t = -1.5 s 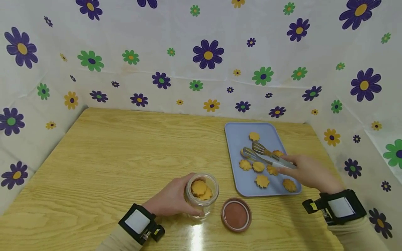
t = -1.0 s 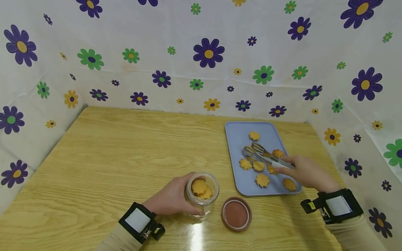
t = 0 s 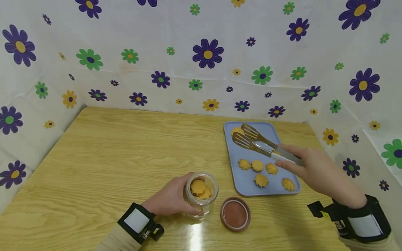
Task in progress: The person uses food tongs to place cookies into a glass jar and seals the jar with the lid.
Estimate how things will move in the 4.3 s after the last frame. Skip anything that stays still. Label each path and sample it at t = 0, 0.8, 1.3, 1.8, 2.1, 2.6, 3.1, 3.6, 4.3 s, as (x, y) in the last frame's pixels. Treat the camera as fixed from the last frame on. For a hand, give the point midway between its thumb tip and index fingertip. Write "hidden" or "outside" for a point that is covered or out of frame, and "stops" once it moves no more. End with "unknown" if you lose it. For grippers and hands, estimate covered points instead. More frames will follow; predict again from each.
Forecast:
metal food tongs: (265, 146) (247, 178) (241, 187) (238, 187) (237, 186) (262, 163) (281, 160) (282, 170) (282, 171)
flower-shaped cookie: (238, 134) (210, 169) (205, 182) (202, 183) (198, 186) stops
right hand: (265, 152) (248, 178) (241, 185) (238, 184) (237, 184) (260, 164) (275, 162) (279, 172) (279, 174)

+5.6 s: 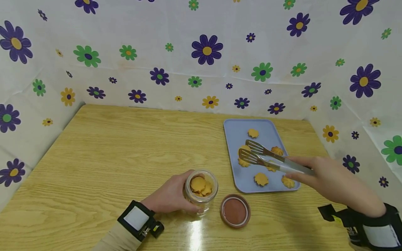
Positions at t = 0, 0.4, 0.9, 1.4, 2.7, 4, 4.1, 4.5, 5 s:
metal food tongs: (276, 161) (259, 173) (246, 186) (245, 187) (268, 165) (268, 164) (268, 164) (271, 159) (258, 168)
flower-shaped cookie: (245, 151) (224, 162) (209, 182) (197, 184) stops
flower-shaped cookie: (244, 162) (244, 162) (244, 162) (244, 162) (244, 162) (244, 158) (244, 157) (242, 150) (220, 154)
right hand: (273, 165) (258, 172) (246, 184) (246, 185) (265, 168) (266, 167) (266, 167) (267, 163) (257, 169)

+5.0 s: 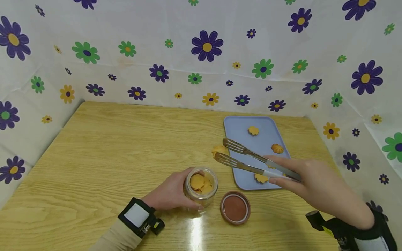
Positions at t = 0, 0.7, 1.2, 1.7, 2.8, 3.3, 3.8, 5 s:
metal food tongs: (259, 165) (242, 181) (242, 182) (242, 182) (295, 163) (293, 171) (292, 170) (283, 165)
flower-shaped cookie: (220, 152) (208, 177) (206, 179) (202, 185) stops
flower-shaped cookie: (271, 163) (271, 163) (271, 163) (271, 163) (271, 163) (271, 163) (272, 162) (264, 156)
right hand: (257, 166) (241, 179) (240, 181) (240, 180) (290, 167) (288, 174) (287, 174) (277, 169)

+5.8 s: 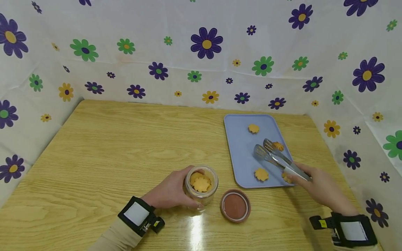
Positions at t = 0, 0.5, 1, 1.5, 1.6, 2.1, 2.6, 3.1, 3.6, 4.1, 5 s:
metal food tongs: (283, 162) (279, 155) (248, 179) (235, 183) (234, 184) (243, 175) (287, 172) (301, 176) (311, 182) (311, 186) (282, 151)
flower-shaped cookie: (263, 151) (253, 143) (213, 168) (203, 177) (202, 178) (206, 181) stops
flower-shaped cookie: (287, 177) (287, 177) (287, 177) (287, 177) (287, 177) (287, 177) (287, 177) (287, 177) (287, 177) (290, 174) (250, 134)
right hand: (277, 165) (276, 161) (248, 179) (234, 182) (233, 183) (243, 175) (280, 174) (296, 179) (306, 184) (305, 187) (280, 158)

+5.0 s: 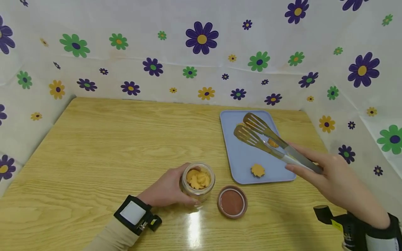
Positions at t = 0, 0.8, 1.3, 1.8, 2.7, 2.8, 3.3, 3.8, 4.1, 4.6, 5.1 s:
metal food tongs: (278, 148) (231, 175) (232, 173) (280, 163) (286, 179) (286, 180) (283, 173) (257, 169) (241, 178) (236, 183) (268, 145)
flower-shaped cookie: (246, 131) (197, 172) (198, 178) (198, 178) (198, 178) (198, 178) (198, 178) (198, 178) hidden hidden hidden
flower-shaped cookie: (258, 171) (258, 171) (258, 171) (258, 171) (258, 171) (258, 169) (254, 160) (219, 154) (203, 171) (200, 178) (200, 178)
right hand: (276, 154) (229, 175) (232, 172) (274, 164) (281, 180) (281, 181) (279, 174) (256, 169) (240, 176) (235, 181) (264, 149)

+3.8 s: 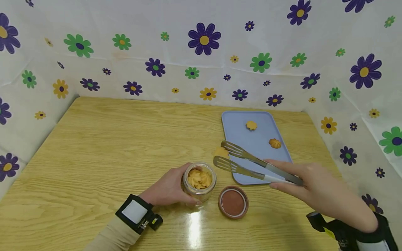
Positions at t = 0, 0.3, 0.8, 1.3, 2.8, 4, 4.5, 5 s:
metal food tongs: (259, 169) (243, 179) (238, 183) (270, 146) (289, 149) (237, 176) (239, 174) (273, 130)
flower-shaped cookie: (221, 155) (205, 171) (201, 178) (201, 178) (201, 178) hidden hidden hidden
browned swirl cookie: (275, 143) (275, 143) (275, 143) hidden (273, 139) (203, 171) (202, 177) (202, 177)
right hand: (258, 170) (242, 176) (237, 182) (266, 150) (284, 155) (236, 175) (240, 172) (267, 136)

